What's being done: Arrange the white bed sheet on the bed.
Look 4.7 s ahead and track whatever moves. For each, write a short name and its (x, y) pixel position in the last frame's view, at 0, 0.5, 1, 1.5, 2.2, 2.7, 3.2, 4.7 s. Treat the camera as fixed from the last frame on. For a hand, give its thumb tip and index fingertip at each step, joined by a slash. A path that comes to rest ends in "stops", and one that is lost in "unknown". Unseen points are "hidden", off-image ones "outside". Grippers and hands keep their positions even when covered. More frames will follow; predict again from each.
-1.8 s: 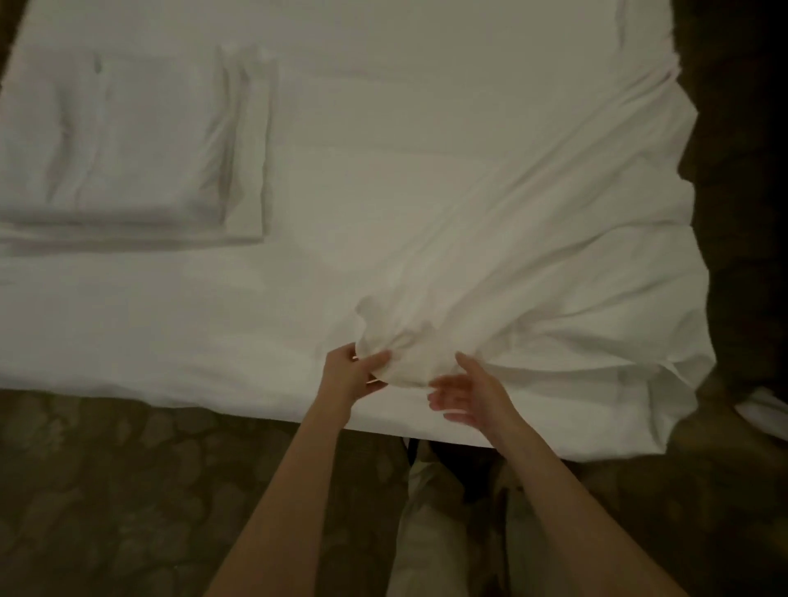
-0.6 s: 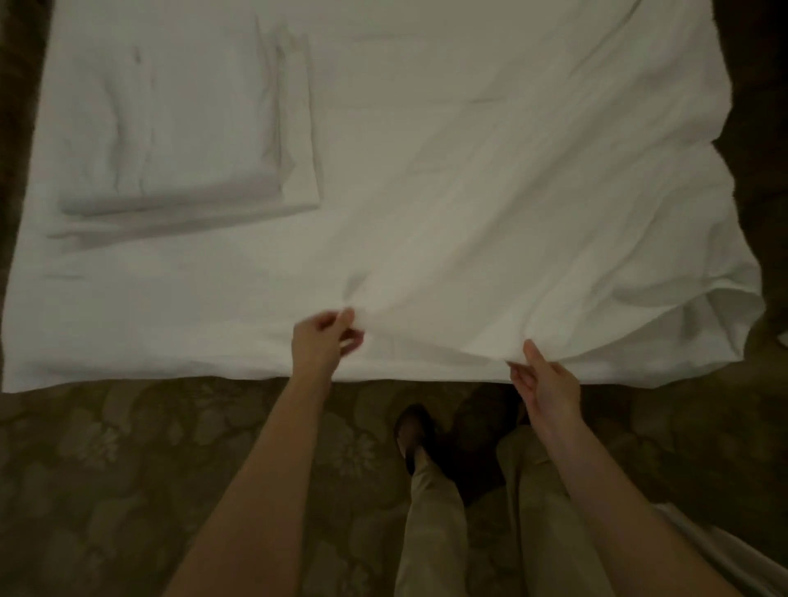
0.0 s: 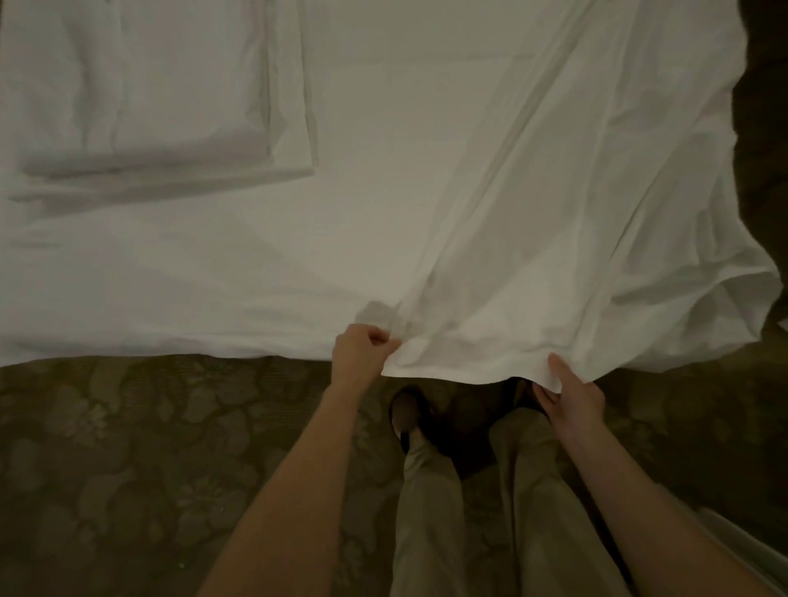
white bed sheet: (591, 197) (604, 202) (616, 177) (660, 159) (650, 168) (633, 170) (601, 170) (608, 118)
left hand: (396, 337)/(387, 339) (430, 370)/(426, 374) (727, 318)/(702, 293) (703, 308)/(710, 294) (710, 342)/(729, 345) (652, 359)/(683, 365) (615, 278)/(615, 279) (472, 131)/(474, 143)
right hand: (547, 354)/(555, 355) (604, 324)/(612, 329) (736, 277)/(725, 278) (742, 291)/(743, 290) (787, 361)/outside outside (762, 302)/(748, 316) (483, 80)/(506, 86)

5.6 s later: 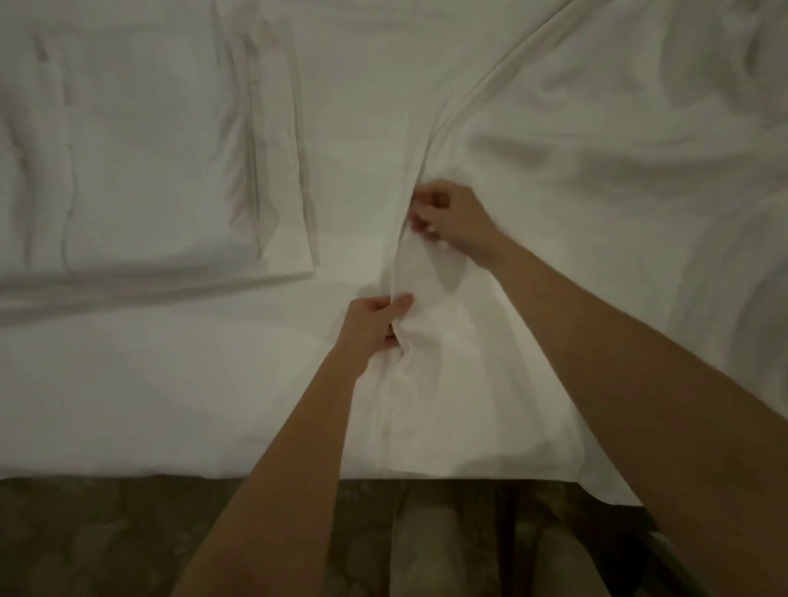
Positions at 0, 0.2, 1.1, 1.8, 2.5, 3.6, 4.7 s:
white bed sheet: (603, 222) (614, 233) (629, 297) (641, 326) (628, 311) (647, 230) (657, 169)
left hand: (410, 300)/(413, 310) (403, 363)/(403, 366) (423, 471)/(417, 466) (414, 494)/(415, 496) (418, 495)/(411, 489) (748, 379)/(733, 362) (730, 260)/(687, 263)
right hand: (423, 213)/(413, 203) (435, 303)/(423, 296) (678, 485)/(651, 484) (724, 469)/(711, 462) (756, 498)/(751, 495) outside/(786, 486) (737, 258)/(726, 247)

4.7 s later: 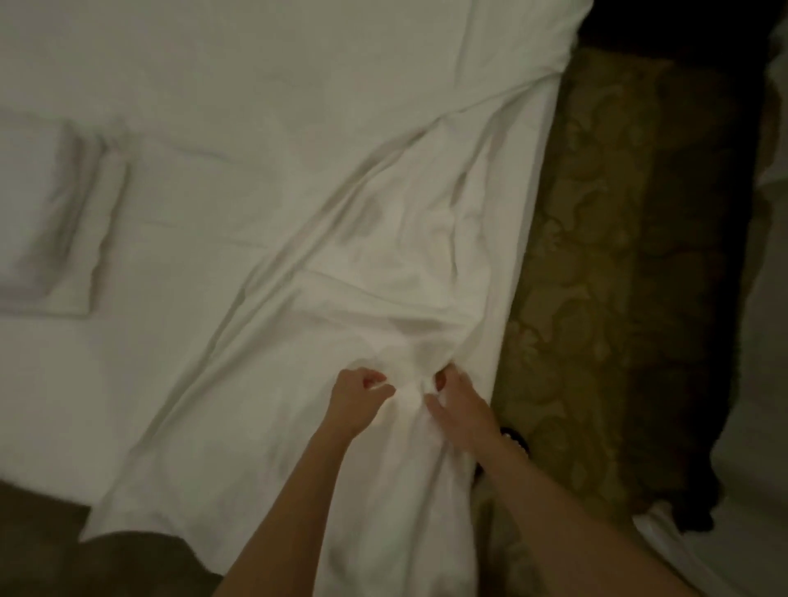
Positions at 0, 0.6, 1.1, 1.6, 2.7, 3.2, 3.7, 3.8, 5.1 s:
white bed sheet: (376, 302) (364, 319) (348, 316) (342, 314) (350, 306) (355, 302) (359, 310) (359, 308) (388, 272)
left hand: (400, 390)/(387, 383) (435, 400)/(419, 396) (411, 395)/(408, 399) (448, 393)/(421, 401) (432, 382)/(411, 379) (433, 402)/(427, 408) (499, 411)/(491, 412) (479, 423)/(454, 418) (310, 234)/(287, 229)
right hand: (425, 390)/(433, 378) (448, 389)/(445, 387) (463, 313)/(460, 307) (354, 281)/(355, 272) (483, 283)/(482, 287) (448, 291)/(448, 283) (478, 294)/(460, 285) (466, 295)/(444, 289) (372, 161)/(370, 158)

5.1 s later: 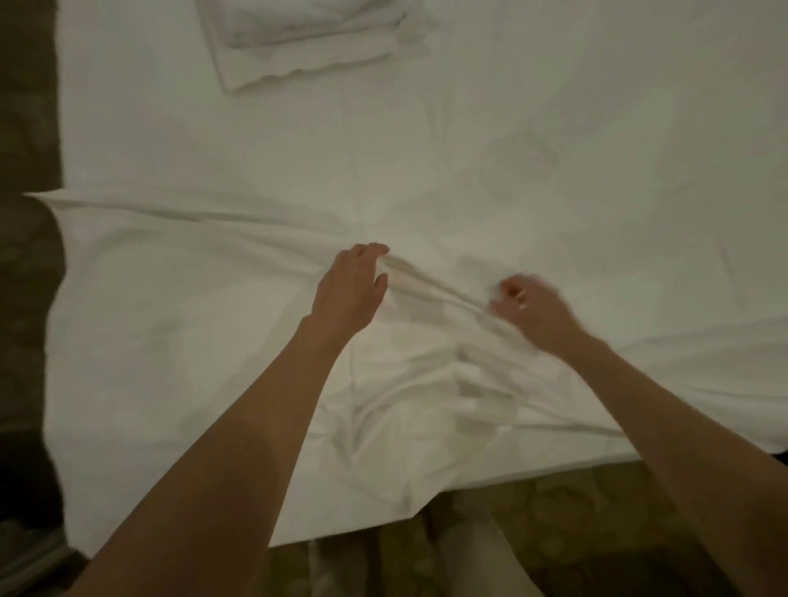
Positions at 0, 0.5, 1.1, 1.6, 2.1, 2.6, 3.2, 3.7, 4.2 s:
white bed sheet: (382, 363) (391, 372) (397, 306) (409, 271) (408, 284) (389, 292) (401, 302) (412, 324) (404, 333)
left hand: (383, 272)/(382, 245) (409, 280)/(403, 284) (383, 166)/(379, 183) (384, 147)/(365, 156) (334, 143)/(325, 143) (356, 307)/(344, 273) (466, 429)/(474, 415) (421, 411)/(418, 414) (423, 505)/(420, 479)
right hand: (492, 298)/(498, 291) (465, 299)/(485, 330) (478, 150)/(489, 165) (546, 120)/(564, 137) (542, 109)/(556, 121) (428, 304)/(422, 271) (526, 366)/(529, 347) (542, 377)/(547, 373) (519, 472)/(506, 447)

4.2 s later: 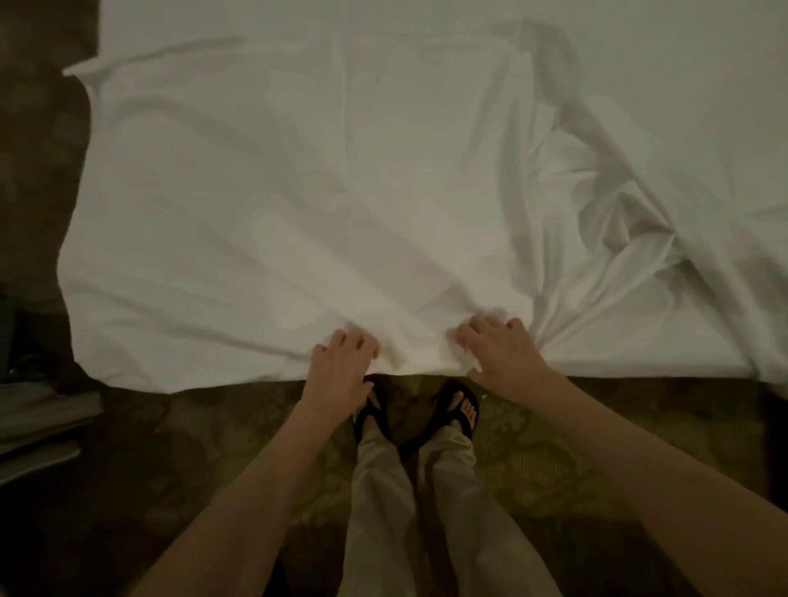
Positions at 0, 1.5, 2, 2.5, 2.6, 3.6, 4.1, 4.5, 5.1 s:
white bed sheet: (376, 209) (340, 208) (359, 214) (355, 217) (340, 217) (220, 212) (256, 214) (269, 213) (250, 183)
left hand: (372, 373)/(374, 351) (281, 395)/(270, 392) (270, 422)/(279, 403) (218, 399)/(214, 395) (189, 380)/(186, 380) (51, 381)/(63, 384) (73, 313)/(83, 310) (80, 174)/(84, 182) (100, 73)/(104, 90)
right hand: (469, 358)/(462, 336) (412, 374)/(410, 374) (418, 406)/(411, 412) (338, 397)/(338, 390) (284, 380)/(291, 370) (84, 312)/(93, 311) (117, 291)/(128, 284) (175, 104)/(182, 85) (109, 89)/(99, 53)

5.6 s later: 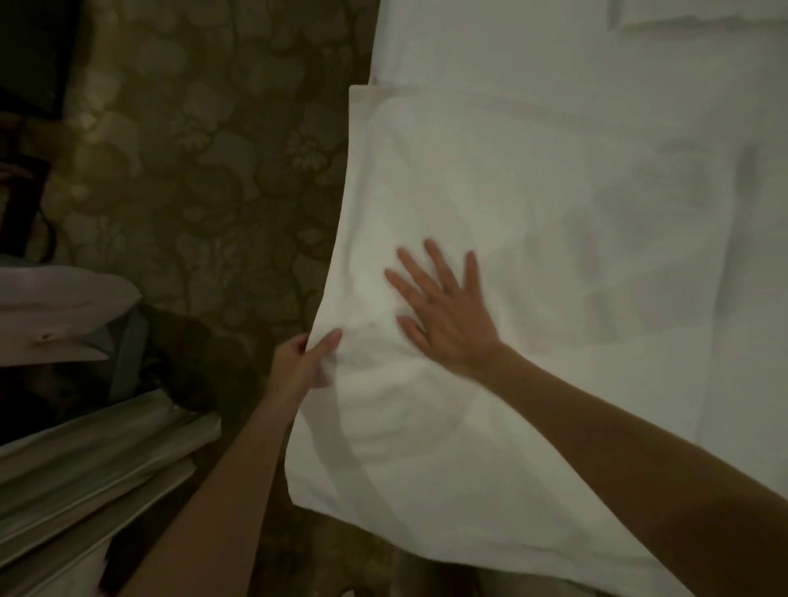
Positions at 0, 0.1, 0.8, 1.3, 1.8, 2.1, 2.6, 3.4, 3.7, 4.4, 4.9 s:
white bed sheet: (566, 338) (569, 349) (607, 400) (678, 401) (712, 413) (709, 423) (695, 414) (669, 452) (645, 432) (690, 416) (758, 446)
left hand: (339, 331)/(334, 338) (334, 368)/(328, 373) (298, 510)/(288, 498) (490, 553)/(483, 535) (554, 582)/(542, 565) outside/(521, 577) (491, 562)/(481, 544) (358, 534)/(367, 512) (278, 533)/(281, 518) (447, 560)/(448, 543) outside/(678, 596)
right hand: (401, 312)/(394, 268) (397, 374)/(389, 328) (403, 559)/(382, 503) (565, 557)/(545, 496) outside outside/(705, 583) outside (533, 590)/(533, 578) (507, 584)/(505, 558) outside/(616, 583) outside

